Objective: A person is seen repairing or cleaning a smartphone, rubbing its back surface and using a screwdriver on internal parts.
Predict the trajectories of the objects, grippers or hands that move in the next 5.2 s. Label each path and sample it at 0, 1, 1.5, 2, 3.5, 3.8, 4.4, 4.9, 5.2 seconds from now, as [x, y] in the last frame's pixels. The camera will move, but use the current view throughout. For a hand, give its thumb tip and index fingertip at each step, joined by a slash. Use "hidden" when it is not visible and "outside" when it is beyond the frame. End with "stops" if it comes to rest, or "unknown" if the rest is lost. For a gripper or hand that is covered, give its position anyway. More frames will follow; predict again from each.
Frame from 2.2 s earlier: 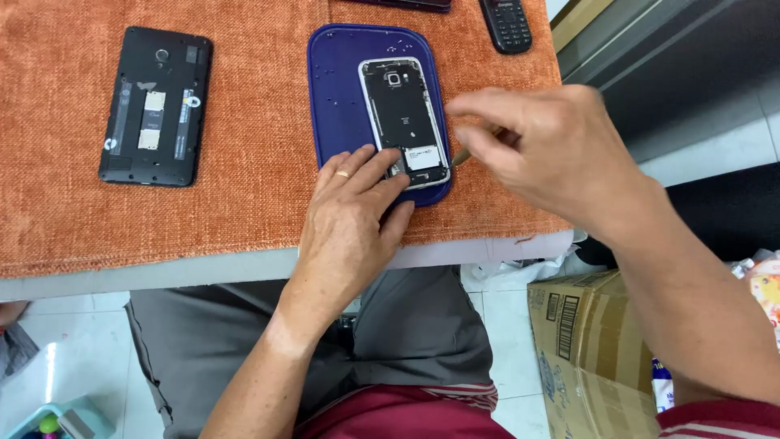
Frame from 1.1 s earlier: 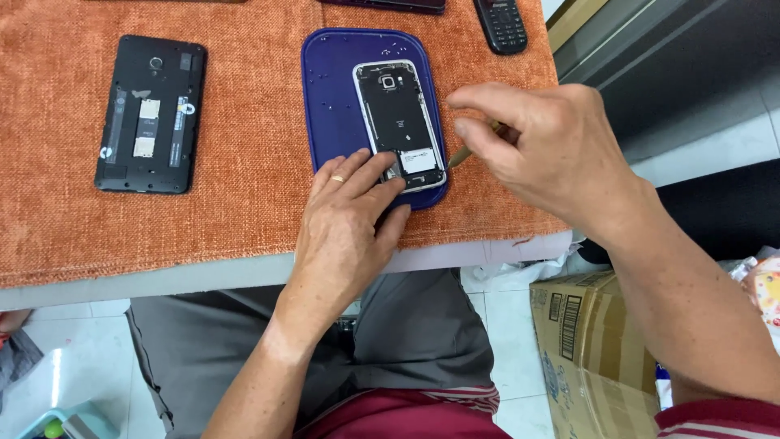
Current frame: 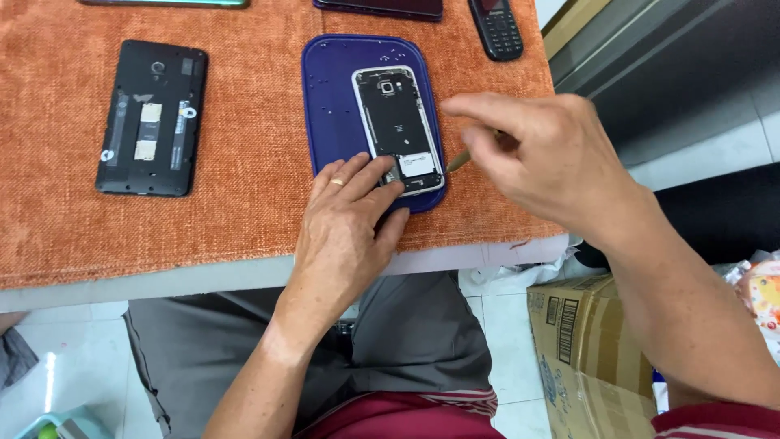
right hand: [473, 124]/[446, 105] [459, 130]/[452, 101] [462, 131]/[437, 103] [462, 126]/[429, 97] [459, 137]/[429, 114] [456, 140]/[429, 113] [462, 148]/[421, 114] [467, 130]/[439, 106] [461, 130]/[450, 103]

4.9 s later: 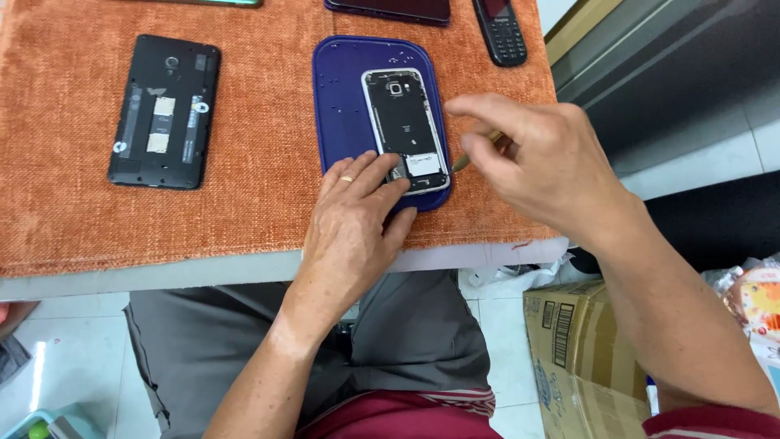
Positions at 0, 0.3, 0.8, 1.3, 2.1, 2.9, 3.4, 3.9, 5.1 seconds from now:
right hand: [476, 130]/[449, 106] [470, 130]/[460, 103] [474, 150]/[440, 95] [476, 132]/[444, 95] [485, 145]/[447, 96] [471, 133]/[458, 107] [477, 135]/[450, 100] [468, 143]/[444, 116] [472, 130]/[459, 107]

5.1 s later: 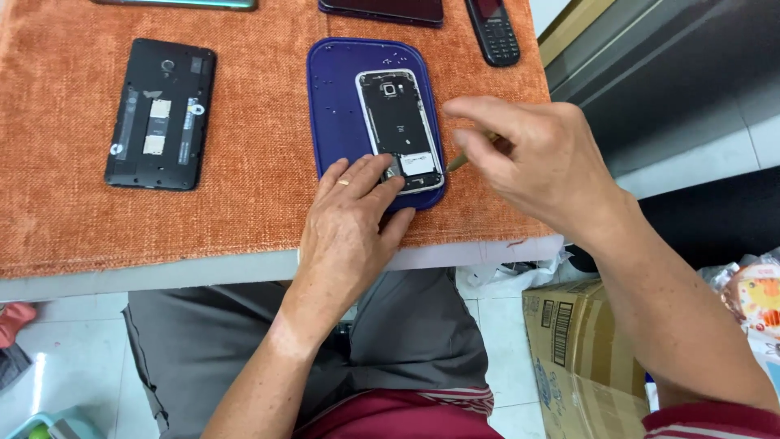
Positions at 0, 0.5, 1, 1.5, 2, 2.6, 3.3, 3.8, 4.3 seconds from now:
right hand: [462, 129]/[448, 106] [470, 141]/[431, 106] [465, 130]/[451, 103] [476, 139]/[439, 98] [465, 132]/[448, 110] [464, 139]/[436, 118] [469, 132]/[451, 107] [475, 143]/[443, 105] [468, 131]/[459, 108]

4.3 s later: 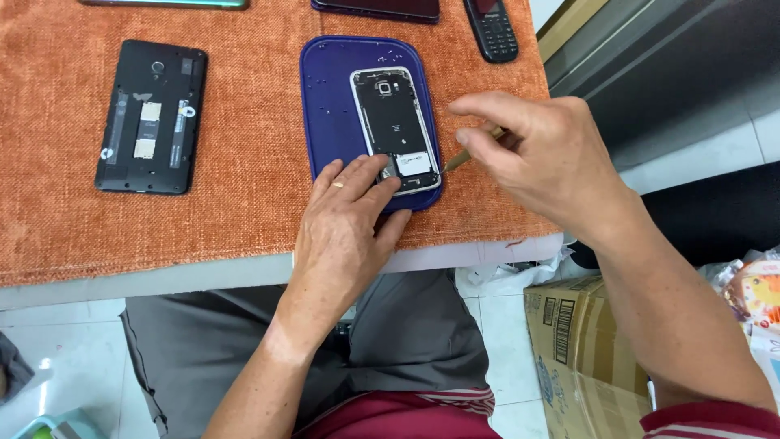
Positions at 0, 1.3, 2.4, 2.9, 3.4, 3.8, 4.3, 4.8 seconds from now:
right hand: [464, 131]/[454, 106] [451, 128]/[441, 108] [463, 137]/[435, 100] [459, 145]/[435, 110] [457, 147]/[443, 116] [473, 151]/[430, 109] [465, 125]/[454, 109] [471, 136]/[439, 111]

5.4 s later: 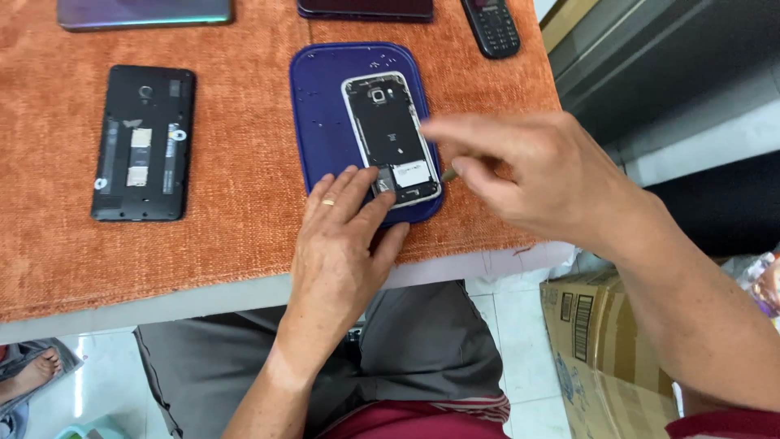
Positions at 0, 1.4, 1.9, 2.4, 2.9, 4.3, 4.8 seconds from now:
right hand: [463, 153]/[423, 126] [449, 134]/[440, 119] [452, 151]/[419, 118] [451, 134]/[442, 129] [470, 159]/[430, 123] [483, 144]/[430, 106] [481, 140]/[429, 106]

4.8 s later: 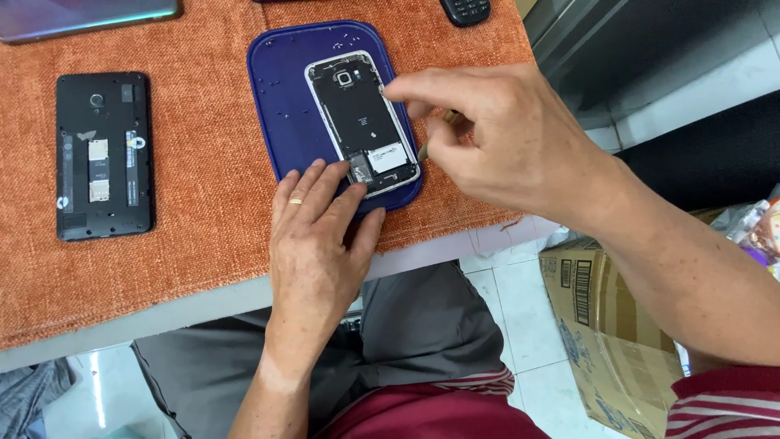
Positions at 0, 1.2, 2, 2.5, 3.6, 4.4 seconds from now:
right hand: [450, 116]/[390, 84] [433, 122]/[395, 78] [447, 122]/[402, 91] [446, 120]/[404, 92] [441, 117]/[390, 88] [442, 117]/[398, 81]

